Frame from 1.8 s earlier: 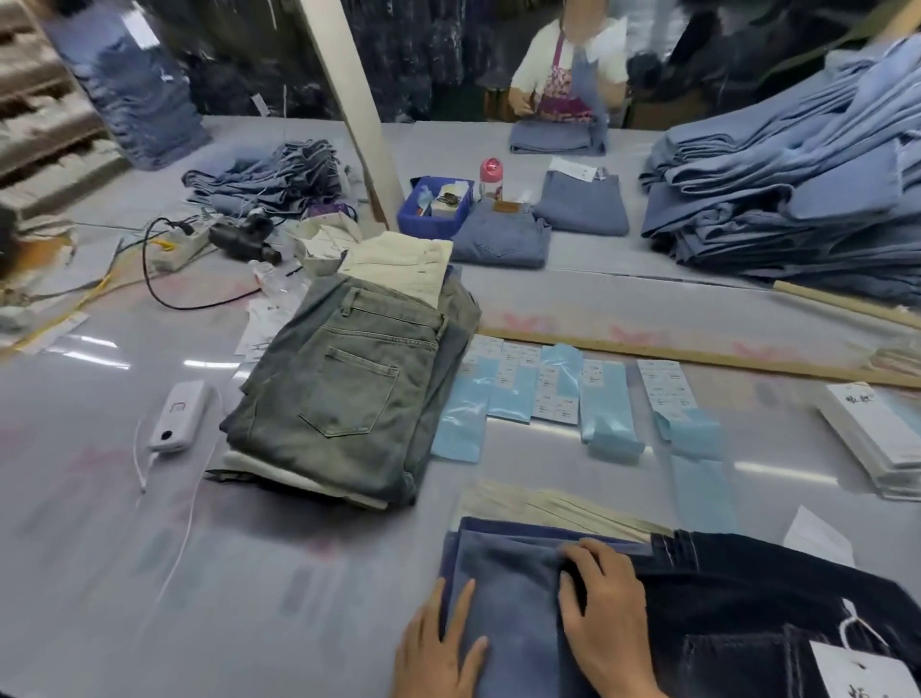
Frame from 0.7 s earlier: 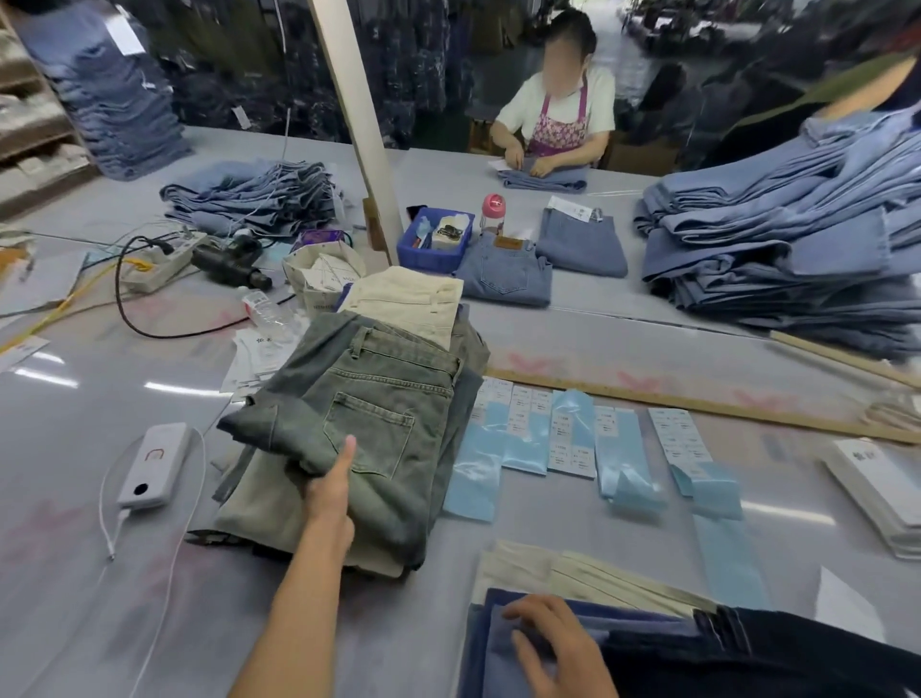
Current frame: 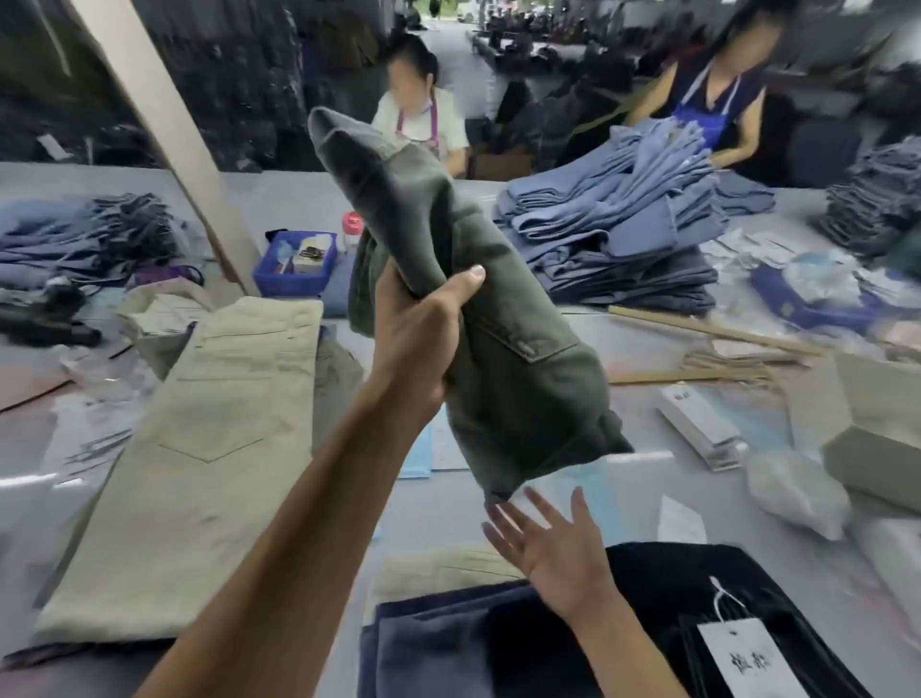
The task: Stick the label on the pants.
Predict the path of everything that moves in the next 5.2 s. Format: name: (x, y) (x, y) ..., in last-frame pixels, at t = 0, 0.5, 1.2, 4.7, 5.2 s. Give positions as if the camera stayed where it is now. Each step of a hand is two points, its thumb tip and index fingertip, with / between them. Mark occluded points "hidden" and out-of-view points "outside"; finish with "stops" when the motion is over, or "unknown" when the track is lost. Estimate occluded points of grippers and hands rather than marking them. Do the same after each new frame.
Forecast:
gray-green denim pants: (468, 309) (717, 670) (715, 670) outside (712, 688)
left hand: (475, 273)/(457, 240) (595, 664)/(567, 615) outside/(563, 636) (757, 538)/(738, 492) (743, 685)/(733, 621)
right hand: (565, 479)/(515, 486) outside/(900, 629) (806, 665)/(808, 618) unknown

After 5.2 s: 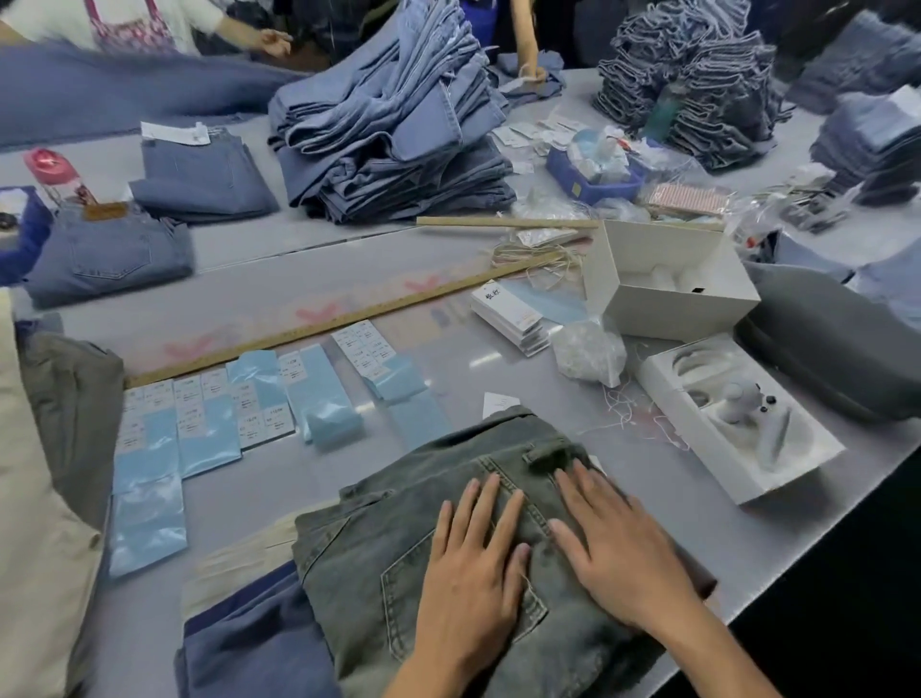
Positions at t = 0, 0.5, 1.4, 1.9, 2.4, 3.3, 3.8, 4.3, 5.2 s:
gray-green denim pants: (489, 568) (470, 561) (435, 563) (437, 576) (459, 597) (462, 590) (456, 592) (466, 608) (469, 605)
left hand: (526, 547)/(518, 494) (569, 482)/(558, 441) (639, 560)/(632, 548) (634, 569)/(604, 575) (586, 520)/(579, 533) (546, 553)/(571, 489) (534, 553)/(559, 491) (533, 551)/(552, 488) (571, 591)/(551, 473)
right hand: (562, 502)/(561, 448) (618, 559)/(647, 502) (672, 621)/(674, 631) (687, 645)/(671, 643) (689, 695)/(662, 669) (591, 588)/(588, 552) (590, 592)/(586, 595) (594, 606)/(602, 608) (613, 574)/(603, 548)

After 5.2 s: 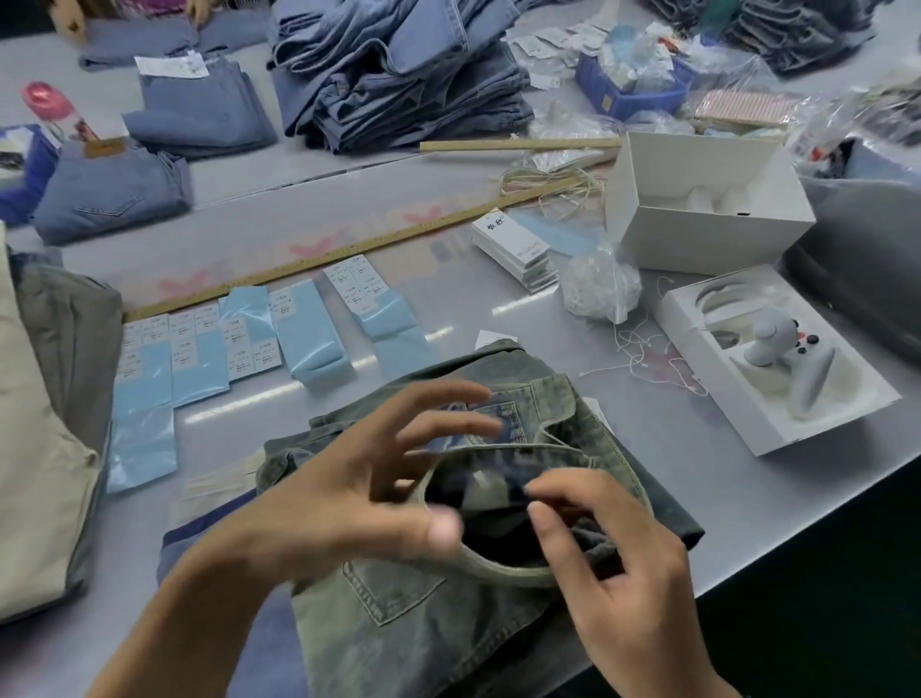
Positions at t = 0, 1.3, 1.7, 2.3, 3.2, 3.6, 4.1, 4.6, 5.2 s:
gray-green denim pants: (453, 540) (461, 478) (461, 478) (461, 478) (461, 478) (461, 478) (461, 478) (461, 478) hidden
left hand: (466, 523)/(479, 396) (450, 394)/(460, 403) (389, 421)/(384, 426) (268, 375)/(257, 352) (249, 380)/(241, 367) (248, 382)/(241, 366) (243, 385)/(238, 366) (239, 389)/(240, 368) (241, 390)/(245, 370)
right hand: (536, 510)/(531, 482) (489, 448)/(511, 366) (462, 445)/(450, 418) (279, 355)/(264, 334) (267, 364)/(264, 356) (268, 361)/(265, 363) (263, 369)/(262, 359) (257, 352)/(251, 346) (242, 326)/(245, 320)

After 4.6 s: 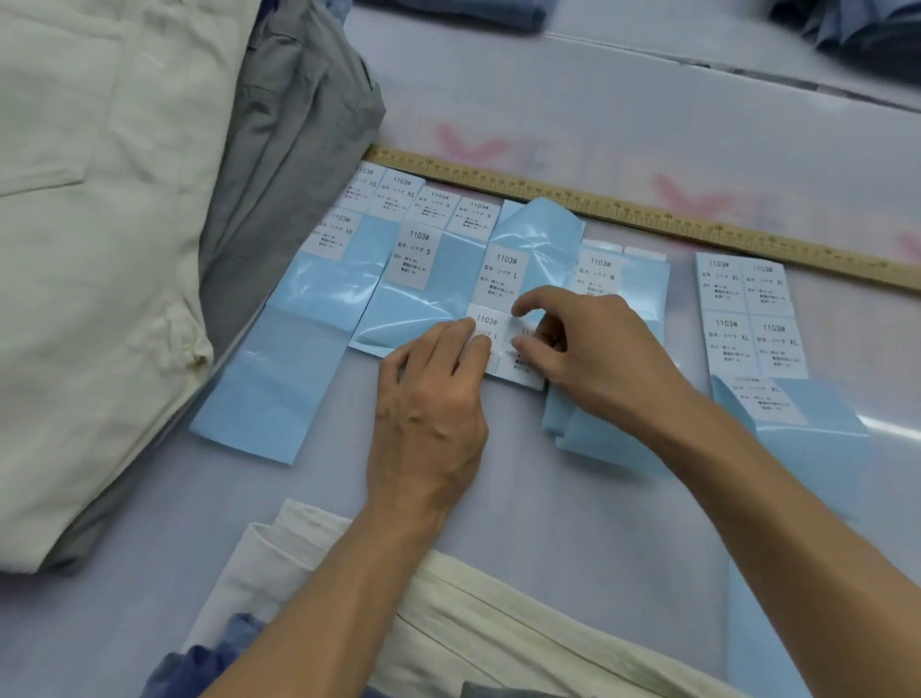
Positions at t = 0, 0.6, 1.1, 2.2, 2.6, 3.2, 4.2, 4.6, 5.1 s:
small white size sticker: (501, 276) (501, 276) (501, 276) (501, 276) (501, 276) (495, 278) (658, 14) outside outside
left hand: (453, 380)/(473, 343) (454, 383)/(478, 349) (456, 381)/(478, 348) (438, 378)/(477, 328) (451, 244)/(506, 225) (456, 242)/(504, 226) (449, 246)/(498, 233) (449, 251)/(517, 229) (477, 245)/(514, 264)
right hand: (517, 336)/(513, 317) (516, 269)/(524, 260) (518, 271)/(534, 255) (515, 272)/(527, 257) (513, 275)/(527, 255) (521, 271)/(521, 263) outside/(756, 5) unknown

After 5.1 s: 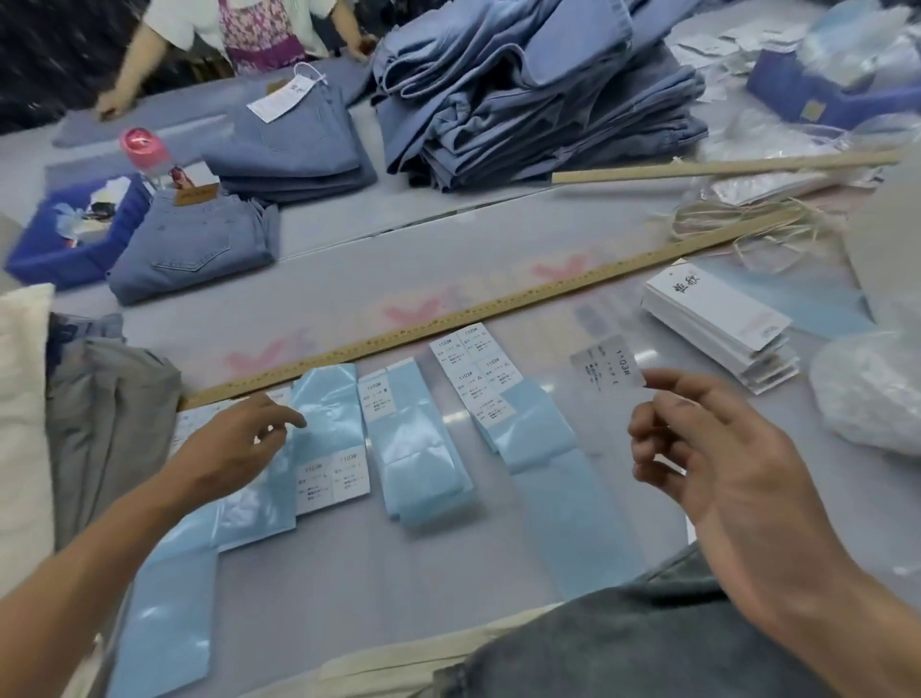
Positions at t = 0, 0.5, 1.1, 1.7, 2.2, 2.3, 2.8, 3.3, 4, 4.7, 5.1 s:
small white size sticker: (607, 366) outside outside outside outside outside outside outside outside (802, 443) (845, 461)
white hang tag with black lettering: (718, 304) (718, 304) (719, 296) (746, 290) (817, 335) (799, 330) outside outside outside (764, 422) (810, 440)
left hand: (277, 429)/(306, 428) (559, 366)/(575, 358) (777, 334)/(744, 322) (775, 283)/(769, 301) (751, 312)/(736, 286) (735, 319)/(723, 290) (797, 322)/(815, 316) outside/(882, 297) outside/(898, 349) (757, 371)/(776, 332) (788, 372)/(853, 357)
right hand: (657, 399)/(638, 380) outside outside outside outside outside outside outside outside outside/(911, 546) outside

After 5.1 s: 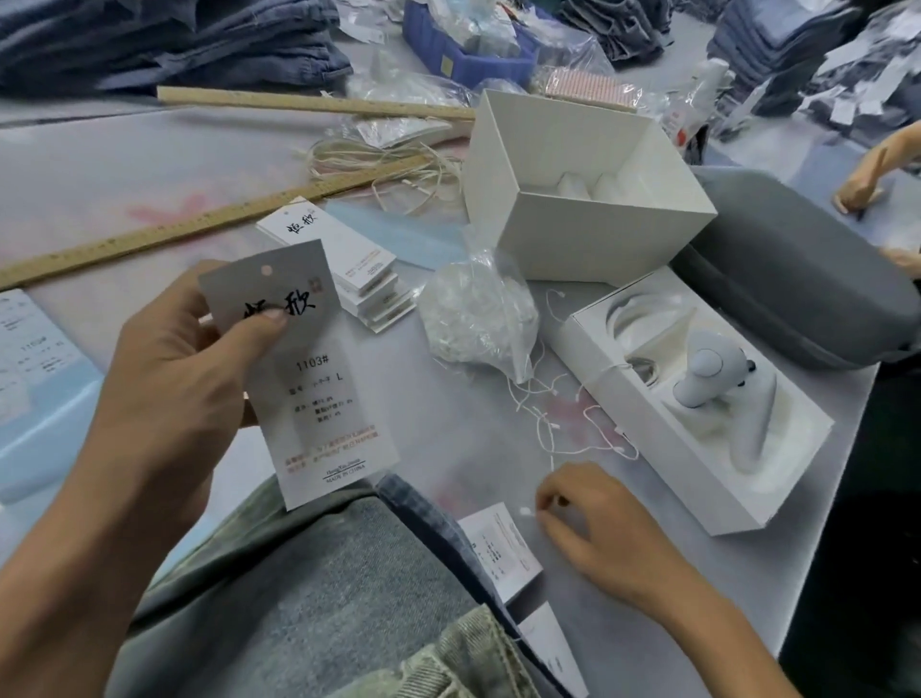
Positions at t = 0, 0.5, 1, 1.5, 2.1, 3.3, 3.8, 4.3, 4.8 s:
white hang tag with black lettering: (302, 374) (302, 371) (303, 369) (309, 372) (309, 376) (313, 355) (423, 368) hidden hidden
white tag string: hidden (554, 470) (576, 427) (574, 329) (579, 309) (376, 285) (322, 225) hidden hidden
left hand: (275, 302)/(287, 274) (285, 309)/(287, 273) (274, 307)/(285, 278) (275, 309)/(290, 276) (273, 299)/(298, 277) (239, 312)/(307, 283) (294, 243)/(321, 202) unknown
right hand: (540, 512)/(539, 514) (539, 422)/(541, 415) (596, 378)/(595, 370) (597, 340)/(588, 318) (596, 292)/(583, 287) (339, 287)/(327, 286) (346, 219)/(352, 275) unknown

